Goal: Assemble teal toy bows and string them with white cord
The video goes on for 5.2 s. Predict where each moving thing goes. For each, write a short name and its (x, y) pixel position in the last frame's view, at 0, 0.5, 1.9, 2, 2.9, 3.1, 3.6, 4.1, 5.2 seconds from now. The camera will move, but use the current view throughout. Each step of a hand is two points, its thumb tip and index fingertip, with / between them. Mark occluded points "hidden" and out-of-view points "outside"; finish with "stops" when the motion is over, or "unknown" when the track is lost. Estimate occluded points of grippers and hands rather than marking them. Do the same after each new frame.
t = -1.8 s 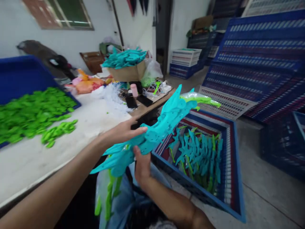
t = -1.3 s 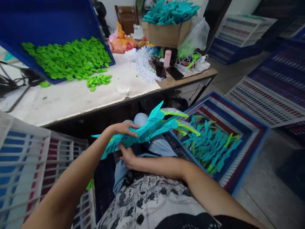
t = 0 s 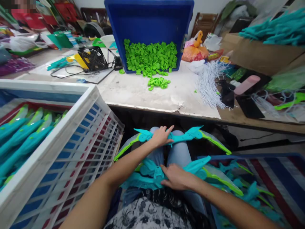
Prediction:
teal toy bow with green tips: (158, 173) hidden (169, 169) (171, 169) (178, 173) stops
teal toy bow with green tips: (156, 183) hidden (168, 179) stops
small pile of green plastic caps: (158, 83) (160, 82) (164, 93) stops
green plastic cap: hidden hidden (183, 100) (186, 100) (181, 117) (173, 135) (172, 137) (170, 136) hidden
left hand: (173, 140)/(173, 127) (155, 85)/(153, 76) (181, 152)/(179, 143) (185, 171)/(184, 156) (170, 129)/(170, 128) (172, 126)/(172, 131) (174, 133)/(174, 130) (172, 133)/(172, 130) (173, 134)/(170, 134)
right hand: (162, 183)/(161, 167) (163, 90)/(165, 83) (182, 102)/(181, 97) (184, 102)/(183, 98) (181, 121)/(180, 117) (173, 139)/(172, 136) (171, 140)/(172, 132) (169, 140)/(169, 130) (186, 106)/(184, 103)

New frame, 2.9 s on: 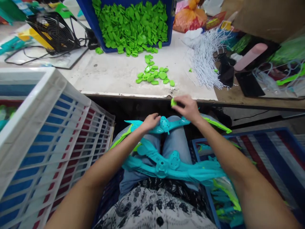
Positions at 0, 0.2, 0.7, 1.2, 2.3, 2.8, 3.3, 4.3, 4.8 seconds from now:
teal toy bow with green tips: (164, 124) (163, 125) (165, 126) (162, 125) (164, 124) (166, 124) (165, 124) (167, 123) (171, 129)
green plastic cap: (173, 102) (165, 123) (165, 124) (162, 124) hidden hidden hidden hidden (167, 135)
green plastic cap: (172, 83) (172, 83) (172, 83) (172, 83) (177, 86) (174, 89) (166, 122) (166, 127) hidden
left hand: (162, 117)/(162, 115) (164, 113)/(165, 118) (167, 120)/(167, 117) (164, 121)/(165, 117) (165, 122)/(163, 122) (166, 120)/(165, 120) (169, 118)/(166, 121) (170, 125)/(166, 120) (168, 135)/(171, 130)
right hand: (174, 106)/(172, 103) (166, 127)/(164, 124) (164, 128)/(165, 119) (162, 128)/(162, 118) (179, 88)/(177, 85) (178, 93)/(174, 93) (167, 126)/(163, 122) (165, 130)/(166, 117) unknown

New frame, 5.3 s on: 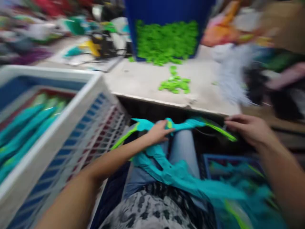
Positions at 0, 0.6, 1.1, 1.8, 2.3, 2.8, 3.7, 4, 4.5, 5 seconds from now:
teal toy bow with green tips: (169, 126) (181, 131) (173, 129) (176, 132) (175, 131) (180, 134) (186, 140) (183, 144) (173, 146) (169, 155)
green plastic cap: (169, 125) (181, 129) (173, 128) (174, 129) (175, 130) hidden hidden hidden hidden hidden
white cord: hidden (254, 137) (247, 139) (237, 155) (201, 161) (180, 156) (163, 136) (163, 137) (159, 141) (159, 149)
left hand: (168, 138)/(176, 129) (186, 140)/(190, 134) (231, 160)/(235, 161) (203, 132)/(201, 135) (173, 150)/(173, 147) (157, 135)/(156, 137) (131, 104)/(134, 106) (131, 105)/(130, 105) (128, 112)/(128, 111) (127, 124)/(125, 124)
right hand: (226, 122)/(228, 120) (259, 160)/(257, 158) (254, 164)/(250, 163) (245, 165)/(264, 156) (228, 150)/(226, 143) (168, 132)/(163, 121) (171, 136)/(167, 127) (170, 137)/(167, 128) (147, 116)/(143, 110) (127, 114)/(132, 115)

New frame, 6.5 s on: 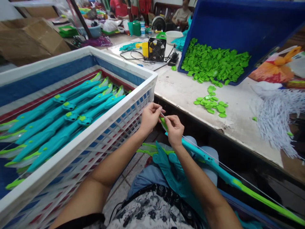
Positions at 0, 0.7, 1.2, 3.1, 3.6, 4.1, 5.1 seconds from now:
teal toy bow with green tips: (207, 159) (209, 163) (213, 167) (51, 91) (88, 135) hidden hidden
teal toy bow with green tips: (191, 191) (191, 191) (191, 191) (191, 191) (191, 191) (195, 184) (200, 152)
green plastic cap: hidden hidden hidden (54, 92) (88, 133) hidden hidden
white cord: (224, 165) (229, 171) (233, 174) hidden (46, 140) hidden hidden
left hand: (162, 108)/(161, 109) (164, 112)/(162, 113) (164, 115)/(166, 115) (50, 105)/(42, 84) (81, 143)/(78, 131) unknown
right hand: (166, 118)/(164, 119) (165, 113)/(162, 107) (166, 114)/(163, 116) unknown

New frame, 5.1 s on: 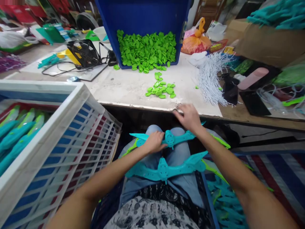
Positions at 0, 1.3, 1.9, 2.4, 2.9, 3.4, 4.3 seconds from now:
teal toy bow with green tips: (169, 138) (172, 139) (172, 138) (173, 140) (175, 138) stops
green plastic cap: (173, 95) (175, 138) (174, 140) hidden hidden hidden hidden
green plastic cap: hidden (170, 91) (170, 91) (170, 91) (188, 100) (187, 107) (175, 141)
right hand: (173, 115)/(175, 112) (176, 141)/(173, 137) (173, 142)/(173, 131) (174, 98)/(173, 96) (186, 102)/(184, 100) (183, 112)/(183, 109) (174, 141)/(177, 133)

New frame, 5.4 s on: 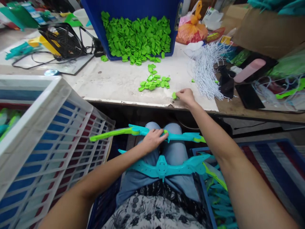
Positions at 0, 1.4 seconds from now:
green plastic cap: (165, 132) (168, 137)
green plastic cap: (174, 95) (189, 98)
left hand: (163, 138)/(168, 134) (170, 175)/(163, 171)
right hand: (176, 94)/(176, 96) (193, 96)/(192, 100)

